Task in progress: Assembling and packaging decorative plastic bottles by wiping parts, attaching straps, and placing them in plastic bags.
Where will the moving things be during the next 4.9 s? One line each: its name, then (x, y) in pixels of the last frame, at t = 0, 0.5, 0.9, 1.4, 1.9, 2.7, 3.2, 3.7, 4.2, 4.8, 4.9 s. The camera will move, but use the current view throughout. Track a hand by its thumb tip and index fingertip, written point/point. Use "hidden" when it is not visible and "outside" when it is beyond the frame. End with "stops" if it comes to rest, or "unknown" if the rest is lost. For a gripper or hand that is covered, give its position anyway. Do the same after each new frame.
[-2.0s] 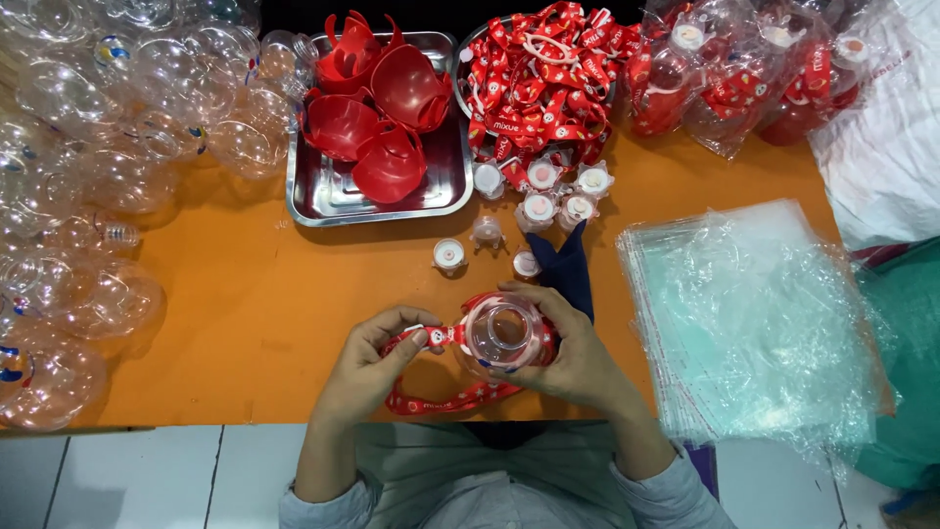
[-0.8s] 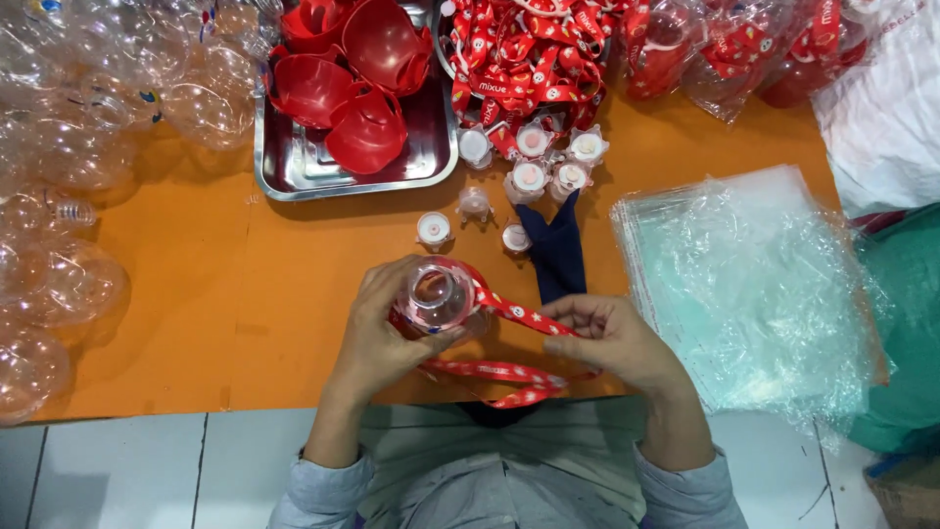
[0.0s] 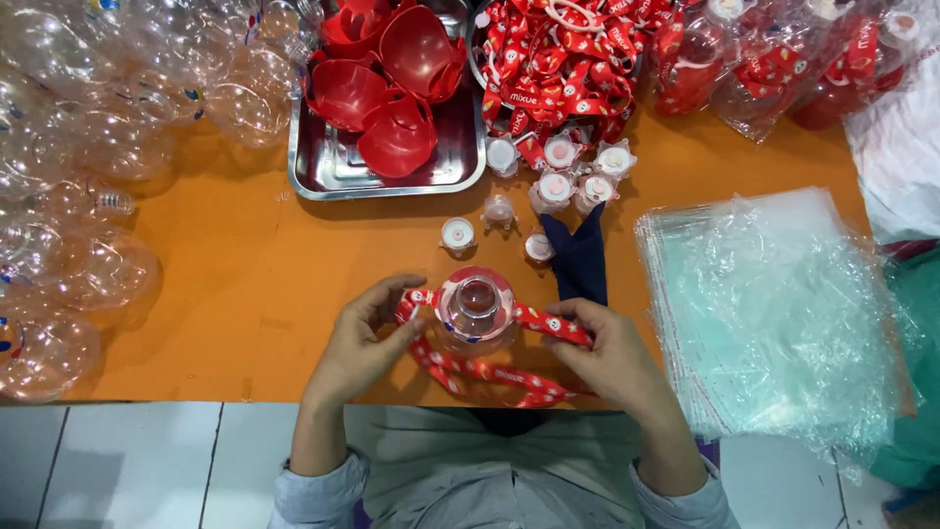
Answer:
clear bottle with red base: (476, 307) (480, 311) (474, 312) (473, 309) (545, 265) (510, 344) (510, 323) (507, 307) (464, 302) (446, 302) (446, 302)
red printed strap: (496, 375) (484, 359) (475, 362) (444, 383) (449, 336) (435, 336) (408, 294) (464, 389) stops
left hand: (425, 323)/(425, 273) (387, 327)/(387, 279) (380, 313)/(378, 274) (399, 335)/(396, 296) (331, 332)/(342, 300) (337, 459)/(392, 342) (375, 351)/(392, 251) (473, 351)/(439, 293) (497, 332)/(441, 269) (409, 287)/(392, 239) (402, 256)/(392, 220)
right hand: (546, 346)/(542, 311) (573, 330)/(575, 308) (567, 326)/(572, 294) (444, 353)/(467, 269) (512, 287)/(560, 223) (504, 410)/(503, 307) (597, 344)/(586, 321) (525, 342)/(548, 275) (522, 367)/(499, 331) (511, 261)/(514, 222) (505, 238)/(504, 214)

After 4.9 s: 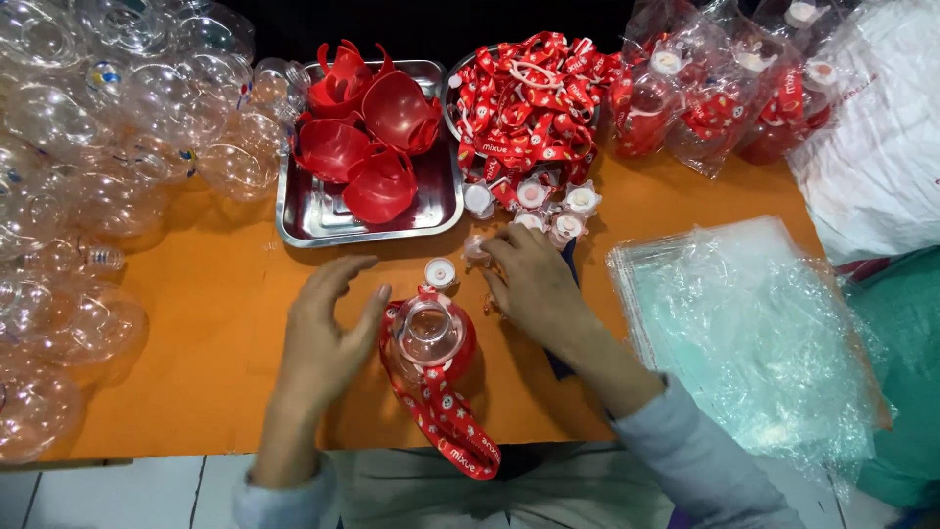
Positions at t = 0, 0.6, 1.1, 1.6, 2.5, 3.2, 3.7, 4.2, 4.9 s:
clear bottle with red base: (432, 334) (432, 334) (432, 334) (432, 334) (432, 334) (452, 317) (460, 315) stops
red printed strap: (449, 423) (449, 423) (449, 423) (449, 423) (449, 423) (443, 419) (429, 420) stops
white round cap piece: (439, 273) (437, 274) (430, 245) (468, 225) (483, 230) stops
clear crown-shaped cap: (476, 251) (480, 244) (439, 252) (478, 231) stops
clear crown cap with white top: (501, 288) (501, 288) (501, 288) (501, 288) (484, 295) (503, 279) (449, 293) (432, 298) (432, 302)
left hand: (387, 291)/(377, 258) (423, 289)/(435, 261) (418, 237)/(426, 256) (413, 230)/(429, 235) (382, 244)/(397, 235) (463, 358)/(443, 275) (488, 348)/(458, 269) stops
right hand: (486, 272)/(484, 250) (484, 226)/(489, 225) (446, 282)/(435, 229) (462, 249)/(469, 208) (481, 311)/(478, 266) (514, 293)/(507, 251) (471, 274)/(456, 262) (462, 276)/(449, 267) (430, 336)/(464, 263)

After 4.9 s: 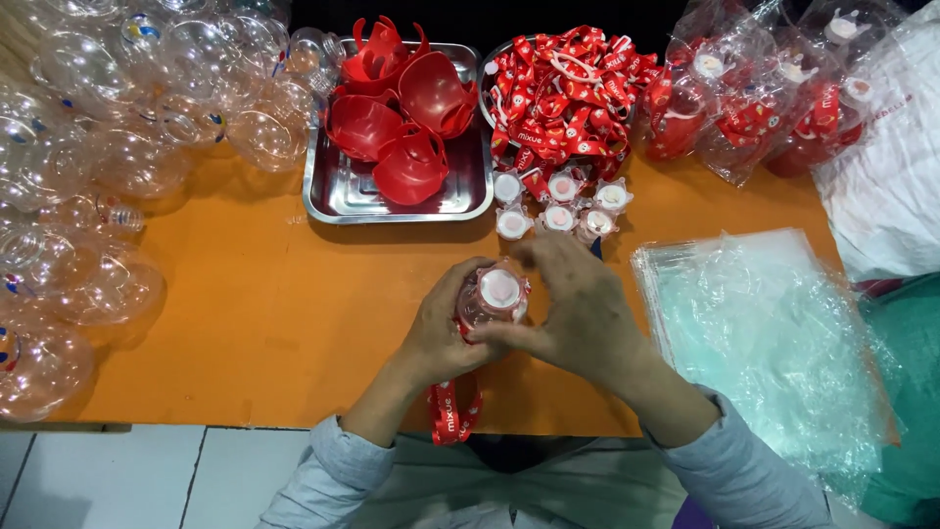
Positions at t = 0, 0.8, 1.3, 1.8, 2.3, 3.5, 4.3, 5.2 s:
red printed strap: (449, 410) (450, 412) (449, 403) (443, 390) (443, 390) (443, 390) (445, 416) (446, 411)
clear crown cap with white top: (501, 288) (502, 288) (588, 224) (589, 234) (569, 207) (511, 242) (494, 292) (492, 294)
left hand: (519, 340)/(496, 262) (520, 343)/(493, 264) (491, 330)/(484, 252) (500, 244)/(494, 191) (513, 241)/(509, 205) (500, 273)/(493, 168) (511, 338)/(481, 266) (510, 341)/(475, 266)
right hand: (470, 324)/(511, 253) (495, 307)/(484, 256) (572, 236)/(593, 184) (572, 242)/(591, 198) (557, 214)/(569, 173) (505, 262)/(498, 199) (468, 315)/(480, 241) (480, 346)/(463, 263)

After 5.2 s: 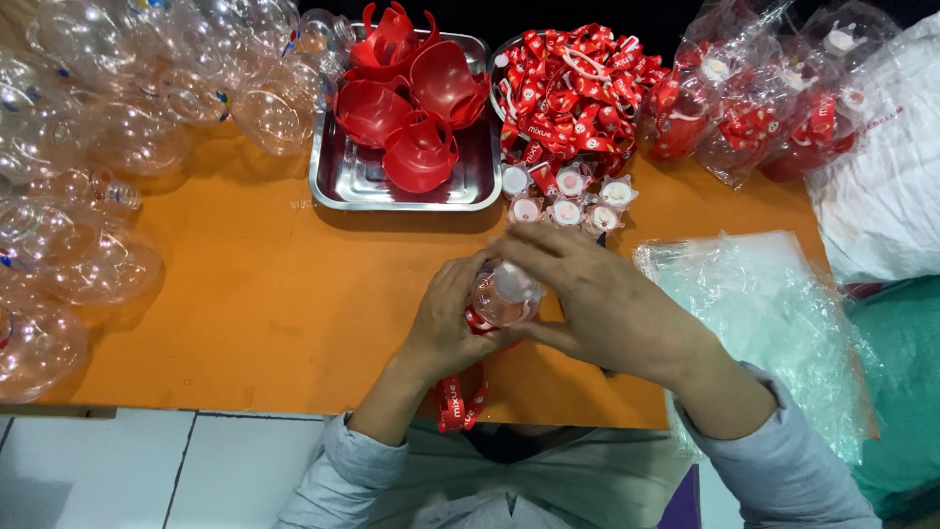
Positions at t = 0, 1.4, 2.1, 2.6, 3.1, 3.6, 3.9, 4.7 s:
red printed strap: (457, 400) (457, 403) (456, 404) (456, 403) (458, 401) (455, 370) stops
clear crown cap with white top: (513, 281) (521, 280) (515, 280) (515, 279) (602, 203) (654, 198) (704, 203) (700, 220)
left hand: (525, 329)/(494, 254) (525, 327)/(503, 255) (534, 330)/(505, 257) (534, 330)/(505, 258) (536, 349)/(495, 244) (486, 210)/(486, 168) (542, 193)/(555, 164) (621, 209)/(627, 186)
right hand: (504, 331)/(489, 248) (507, 318)/(500, 244) (505, 296)/(527, 271) (518, 299)/(501, 256) (580, 229)/(596, 168) (637, 213)/(659, 169) (682, 215)/(710, 172) (689, 233)/(704, 191)

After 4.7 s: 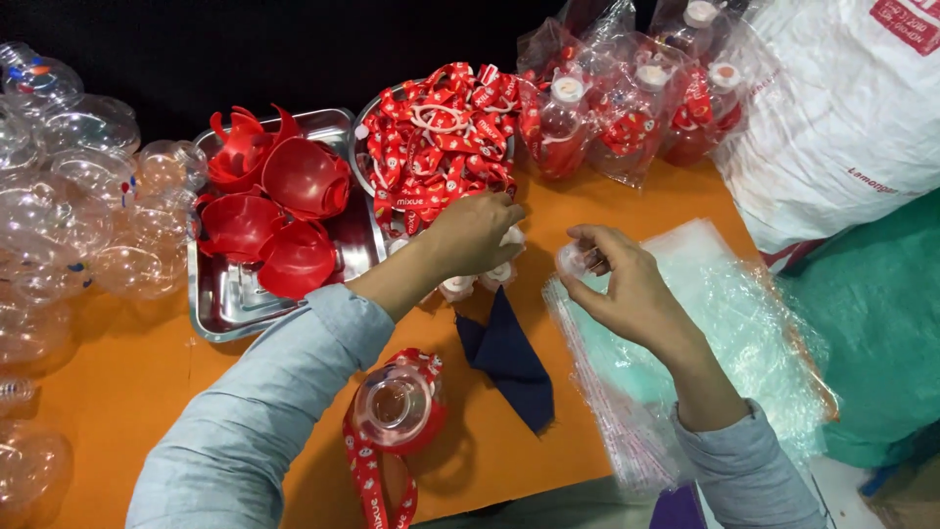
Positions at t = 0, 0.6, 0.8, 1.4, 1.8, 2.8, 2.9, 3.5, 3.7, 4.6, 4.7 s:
red printed strap: (372, 478) (372, 478) (372, 478) (372, 478) (372, 478) (382, 514) stops
clear crown cap with white top: (576, 260) (569, 251) (542, 236) (506, 234) (500, 240) (483, 258) stops
clear crown cap with white top: (510, 238) (515, 213) (506, 196) (452, 224) (432, 265) (366, 416) (364, 420) (360, 422) (370, 409) (375, 402) (370, 415)
left hand: (512, 253)/(512, 227) (529, 229)/(527, 209) (519, 202)/(517, 184) (458, 213)/(459, 208) (458, 245)/(454, 238) (409, 438)/(366, 373) stops
right hand: (564, 280)/(568, 232) (561, 268)/(566, 221) (533, 258)/(535, 211) (516, 250)/(490, 205) (422, 313)/(421, 230) (384, 448)/(346, 366) (380, 443)/(321, 388) (327, 475)/(330, 370) (375, 433)/(340, 398) (350, 445)/(378, 375) (377, 461)/(331, 378)

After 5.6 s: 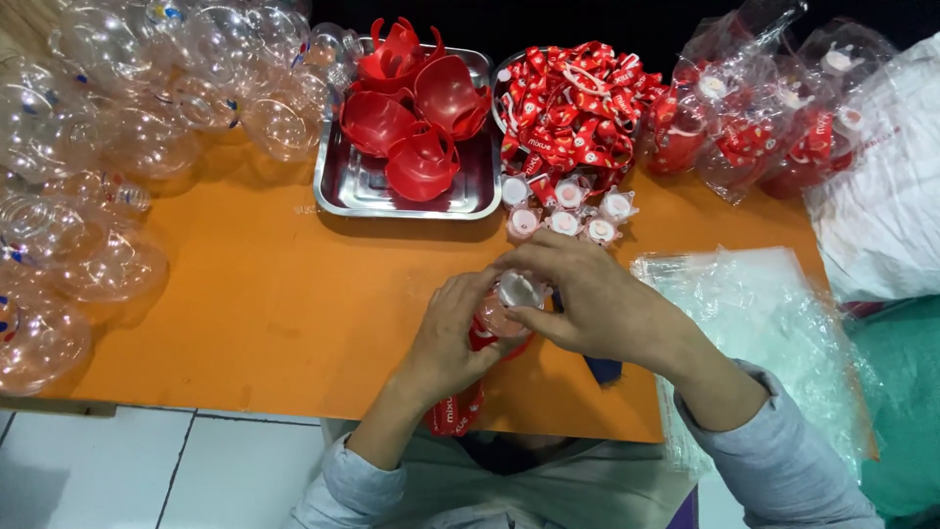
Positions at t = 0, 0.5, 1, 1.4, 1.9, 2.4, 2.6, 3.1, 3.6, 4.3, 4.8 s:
red printed strap: (452, 411) (453, 410) (451, 409) (455, 408) (455, 409) (457, 407) (456, 405) (457, 410) (459, 410) (468, 414) (472, 413)
left hand: (520, 342)/(505, 267) (514, 341)/(502, 268) (516, 341)/(504, 264) (516, 341)/(505, 266) (513, 338)/(501, 270) (519, 336)/(507, 272) (523, 337)/(508, 266) (516, 339)/(502, 269) (509, 342)/(504, 264) (509, 345)/(495, 260) (516, 362)/(462, 277)
right hand: (504, 309)/(494, 264) (505, 329)/(493, 241) (482, 306)/(523, 269) (496, 310)/(503, 222) (496, 312)/(504, 271) (529, 307)/(485, 281) (519, 311)/(490, 274) (504, 331)/(516, 243) (509, 313)/(504, 245) (503, 329)/(527, 243) (530, 372)/(561, 320)

